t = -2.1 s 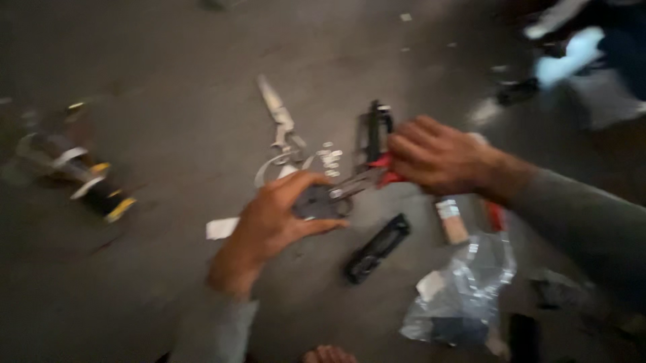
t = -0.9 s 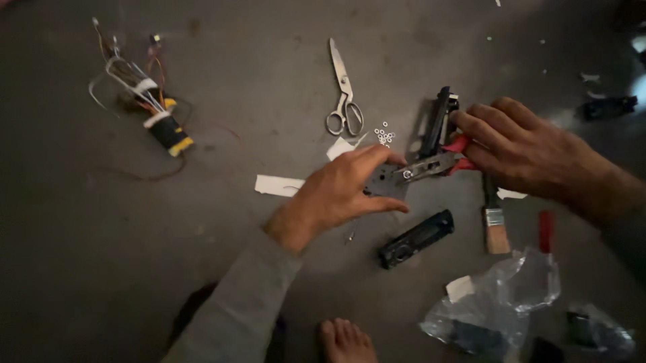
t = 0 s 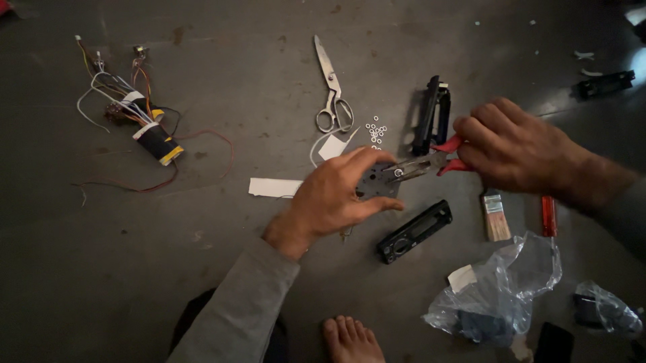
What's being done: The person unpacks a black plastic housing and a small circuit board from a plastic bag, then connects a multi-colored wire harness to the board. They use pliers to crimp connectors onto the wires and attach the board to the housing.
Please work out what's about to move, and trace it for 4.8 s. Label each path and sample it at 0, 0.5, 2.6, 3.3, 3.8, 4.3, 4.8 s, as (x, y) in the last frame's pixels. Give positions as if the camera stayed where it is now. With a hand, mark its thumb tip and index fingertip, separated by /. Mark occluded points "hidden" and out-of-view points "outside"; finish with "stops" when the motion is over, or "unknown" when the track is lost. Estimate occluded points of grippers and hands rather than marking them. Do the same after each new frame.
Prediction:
red-handled pliers: (440, 159) (437, 151) (334, 165) (370, 253) (399, 322) stops
small black mounting plate: (380, 182) (379, 171) hidden hidden hidden (345, 170) (356, 185)
left hand: (403, 211)/(392, 164) (402, 193)/(384, 151) (349, 130)/(329, 120) (379, 104)/(368, 92) (360, 158)/(367, 143) (352, 150)/(363, 143) (348, 157)/(379, 158)
right hand: (462, 154)/(465, 145) (461, 146)/(459, 136) (366, 203)/(356, 198) unknown

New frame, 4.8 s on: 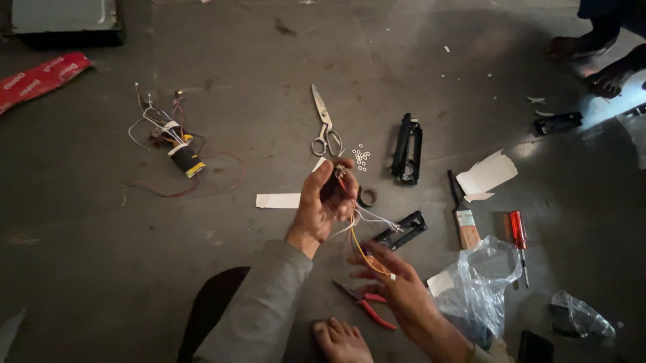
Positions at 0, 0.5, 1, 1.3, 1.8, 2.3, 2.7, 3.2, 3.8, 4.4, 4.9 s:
small black mounting plate: (332, 185) (354, 197) (368, 202) (380, 210) (403, 222) (409, 225) (409, 226) (413, 227) (410, 228) (412, 225) (415, 246)
wire harness with knobs and taped board: (353, 212) (382, 219) (384, 224) (393, 228) (400, 261) (396, 263) (393, 265) (396, 270) (395, 275) (394, 201) (406, 188)
left hand: (326, 162)/(350, 165) (352, 176)/(374, 181) (356, 185)/(384, 188) (378, 207)/(393, 186) (408, 228)/(411, 194) (413, 232)/(416, 195) (415, 233)/(418, 196) (420, 233)/(423, 197) (416, 233)/(417, 199) (411, 234)/(403, 192) (405, 239)/(404, 223)
right hand: (373, 259)/(364, 245) (425, 216)/(409, 204) (400, 230)/(396, 219) (403, 229)/(404, 220) (418, 230)/(411, 220) (435, 226)/(412, 217) (435, 225)/(419, 213) (435, 226)/(425, 214) (438, 225)/(424, 216) (429, 241)/(434, 221) (428, 254)/(439, 244)

